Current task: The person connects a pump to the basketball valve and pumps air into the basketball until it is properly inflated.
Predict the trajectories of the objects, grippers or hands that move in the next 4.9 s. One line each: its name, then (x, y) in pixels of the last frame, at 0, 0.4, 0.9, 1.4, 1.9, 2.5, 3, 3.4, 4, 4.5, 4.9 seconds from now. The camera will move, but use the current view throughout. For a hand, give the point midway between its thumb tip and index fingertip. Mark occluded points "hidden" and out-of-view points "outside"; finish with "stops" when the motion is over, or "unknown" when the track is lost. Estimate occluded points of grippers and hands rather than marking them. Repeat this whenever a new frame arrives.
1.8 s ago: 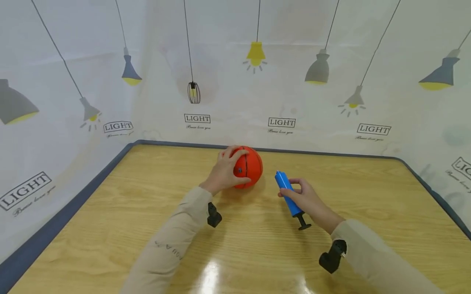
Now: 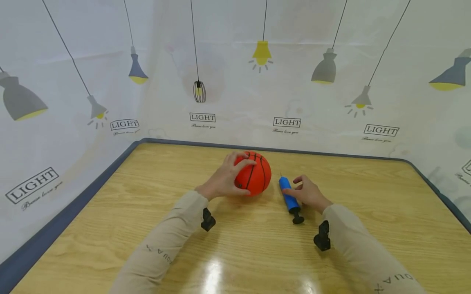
small orange basketball: (251, 173) (250, 174) (252, 175) (255, 175) (258, 175) (263, 175) (261, 179) (250, 177) (246, 174) (254, 175) (249, 175)
left hand: (253, 176) (252, 176) (253, 175) (256, 174) (259, 175) (266, 175) (264, 174) (249, 171) (243, 163) (252, 165) (245, 166)

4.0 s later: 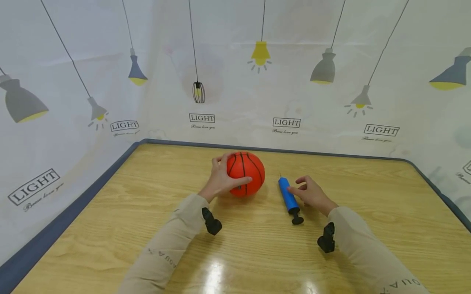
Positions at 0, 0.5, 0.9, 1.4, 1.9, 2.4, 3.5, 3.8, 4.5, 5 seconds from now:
small orange basketball: (245, 174) (253, 175) (248, 175) (239, 177) (235, 176) (236, 177) (251, 181) (254, 183) (260, 187) (265, 189)
left hand: (242, 164) (251, 166) (244, 166) (242, 167) (240, 165) (243, 163) (261, 169) (265, 171) (271, 173) (277, 175)
right hand: (290, 183) (289, 181) (291, 180) (292, 180) (290, 180) (290, 179) (292, 178) (294, 178) stops

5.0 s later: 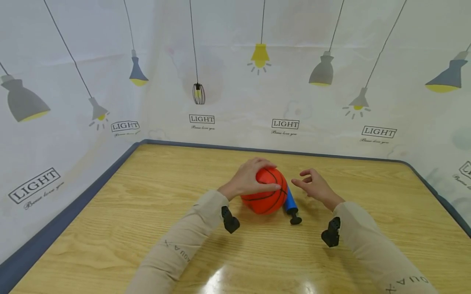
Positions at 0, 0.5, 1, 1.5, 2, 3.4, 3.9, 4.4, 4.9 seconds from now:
small orange basketball: (264, 189) (256, 187) (248, 181) (240, 174) (241, 175) (233, 178) (231, 182) (228, 181) hidden
left hand: (276, 175) (261, 170) (252, 170) (236, 162) (241, 164) (235, 170) stops

